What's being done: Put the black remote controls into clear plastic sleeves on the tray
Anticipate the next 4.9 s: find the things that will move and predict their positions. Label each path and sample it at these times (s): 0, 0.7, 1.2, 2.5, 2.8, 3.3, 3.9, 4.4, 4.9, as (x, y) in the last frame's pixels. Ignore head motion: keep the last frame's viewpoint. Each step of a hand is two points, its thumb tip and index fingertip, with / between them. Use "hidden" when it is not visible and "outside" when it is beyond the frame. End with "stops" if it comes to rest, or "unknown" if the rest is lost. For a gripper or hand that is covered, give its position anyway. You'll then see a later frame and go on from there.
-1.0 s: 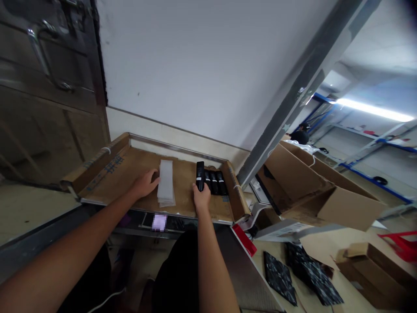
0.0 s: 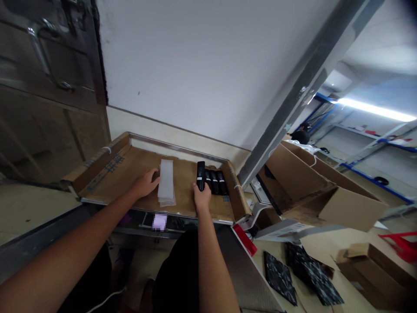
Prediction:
black remote control: (201, 177) (201, 177) (200, 176) (199, 177) (200, 177) (196, 177) (177, 189) stops
clear plastic sleeve: (166, 180) (166, 180) (166, 180) (166, 180) (166, 178) (162, 177) (152, 165) (159, 165) (159, 165)
left hand: (160, 177)/(159, 172) (160, 177)/(159, 173) (162, 178)/(160, 172) (162, 196)/(161, 197) (161, 189)/(160, 191) (159, 187)/(159, 189) (160, 179)/(159, 180) (161, 178)/(163, 178) (162, 178)/(163, 177)
right hand: (195, 184)/(196, 186) (195, 183)/(196, 186) (195, 183)/(196, 185) (194, 184)/(196, 184) (194, 184)/(196, 185) (191, 184)/(193, 186) (180, 192)/(180, 195) (178, 191)/(178, 195) (176, 193)/(176, 197)

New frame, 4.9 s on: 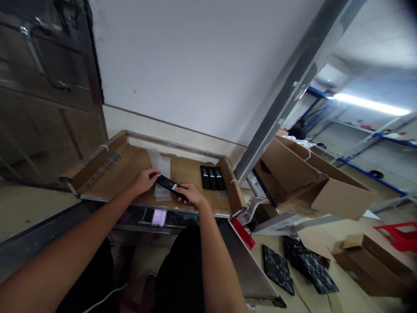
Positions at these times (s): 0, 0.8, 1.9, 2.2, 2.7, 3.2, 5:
black remote control: (172, 186) (172, 183) (180, 179) (186, 174) (186, 175) (188, 174) (184, 170)
clear plastic sleeve: (156, 163) (153, 162) (174, 170) (187, 170) (188, 169) (189, 170) (185, 174)
left hand: (159, 175)/(161, 174) (161, 176)/(162, 174) (180, 185)/(183, 185) (178, 177)/(181, 177) (179, 181)/(181, 177) (181, 178)/(182, 177) (189, 166)/(186, 167)
right hand: (174, 188)/(174, 192) (173, 186)/(174, 190) (187, 181)/(188, 181) (183, 179)/(190, 182) (183, 179)/(190, 179) (186, 178)/(192, 179) (186, 183)/(190, 179)

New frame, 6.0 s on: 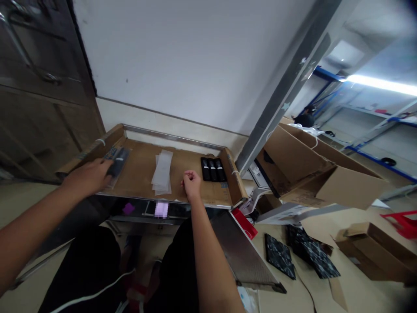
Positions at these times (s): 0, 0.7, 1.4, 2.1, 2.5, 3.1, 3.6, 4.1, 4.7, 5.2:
black remote control: (130, 152) (121, 153) (118, 156) stops
black remote control: (206, 169) (206, 169) (204, 167) (194, 168) (187, 165) (175, 180) (176, 178) (176, 178) (174, 178) (171, 174)
clear plastic sleeve: (127, 158) (117, 158) (113, 163) stops
clear plastic sleeve: (162, 171) (162, 171) (162, 171) (154, 167) (152, 165) (149, 161) (149, 160) (151, 160) (149, 160) (141, 157)
right hand: (185, 176)/(185, 174) (187, 175)/(187, 173) (200, 174)/(205, 170) (191, 173)/(200, 172) (186, 172)/(191, 174) (183, 182)/(184, 188) (183, 180)/(184, 186) (183, 180)/(184, 186) (179, 179)/(179, 182) (172, 180)/(173, 177)

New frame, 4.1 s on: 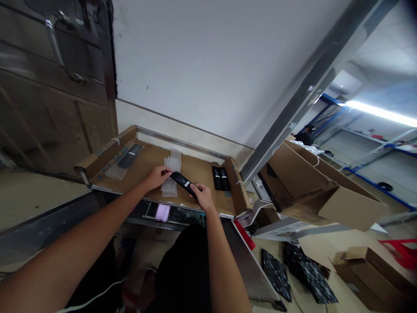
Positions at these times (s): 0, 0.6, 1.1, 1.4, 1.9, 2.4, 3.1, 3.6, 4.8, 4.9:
black remote control: (184, 183) (183, 182) (180, 179) (178, 174) (173, 176) (172, 172) (167, 165) (164, 166) (161, 162) (158, 162)
clear plastic sleeve: (173, 163) (171, 164) (165, 160) (170, 163) (168, 163) (168, 165) (166, 165) (165, 167) (163, 165) (160, 166)
left hand: (172, 173)/(172, 173) (172, 174)/(171, 173) (174, 177)/(173, 177) (175, 178)/(173, 177) (172, 176)/(169, 174) (171, 178)/(169, 177) (170, 180)/(169, 179) (171, 181)/(169, 180) (166, 166)/(163, 160) (164, 166)/(160, 159)
right hand: (191, 185)/(191, 191) (187, 184)/(185, 187) (180, 184)/(180, 181) (176, 181)/(180, 174) (172, 189)/(177, 179) (172, 186)/(178, 180) (173, 179)/(174, 178) (174, 181)/(173, 179) (171, 177)/(171, 180) (170, 178)/(170, 180)

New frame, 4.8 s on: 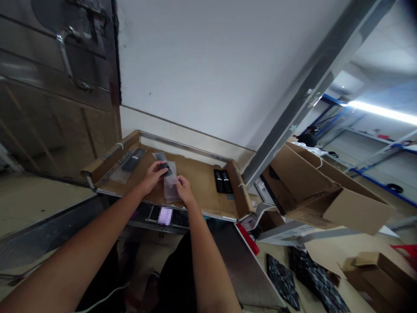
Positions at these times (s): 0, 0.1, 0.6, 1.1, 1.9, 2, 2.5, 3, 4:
black remote control: (163, 165) (160, 165) (157, 165) (158, 165) (154, 168) (154, 168) (150, 167) (142, 163) (141, 163)
clear plastic sleeve: (165, 169) (163, 169) (160, 169) (161, 168) (161, 173) (161, 173) (151, 174) (139, 168) (137, 169)
left hand: (168, 169)/(165, 163) (167, 170)/(162, 163) (163, 167)/(159, 162) (163, 167)/(158, 162) (161, 169)/(151, 158) (161, 169)/(151, 158) (156, 166)/(146, 150) (147, 179)/(148, 172) (169, 195)/(168, 194)
right hand: (173, 180)/(173, 183) (172, 181)/(172, 183) (173, 183)/(174, 180) (173, 184)/(175, 186) (173, 184)/(176, 178) (173, 184)/(176, 178) (195, 189)/(196, 188) (192, 190)/(192, 190) (213, 187)/(218, 182)

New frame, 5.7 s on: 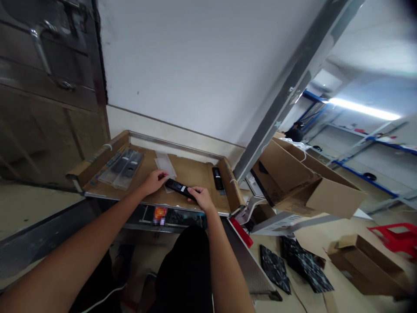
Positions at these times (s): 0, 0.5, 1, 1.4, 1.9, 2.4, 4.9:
black remote control: (180, 188) (180, 184) (171, 178) (168, 174) (163, 173) (164, 175) (141, 167)
clear plastic sleeve: (166, 166) (157, 164) (161, 166) (164, 169) (163, 174) (166, 177) (137, 173)
left hand: (169, 177)/(168, 176) (169, 178)/(169, 177) (169, 179)/(168, 178) (169, 182)/(168, 181) (170, 192)/(168, 191) (167, 171)/(160, 176) unknown
right hand: (188, 188)/(186, 193) (187, 183)/(184, 190) (172, 186)/(171, 183) (170, 188)/(169, 186) (172, 190)/(172, 187) (174, 182)/(171, 186) (182, 208)/(181, 216)

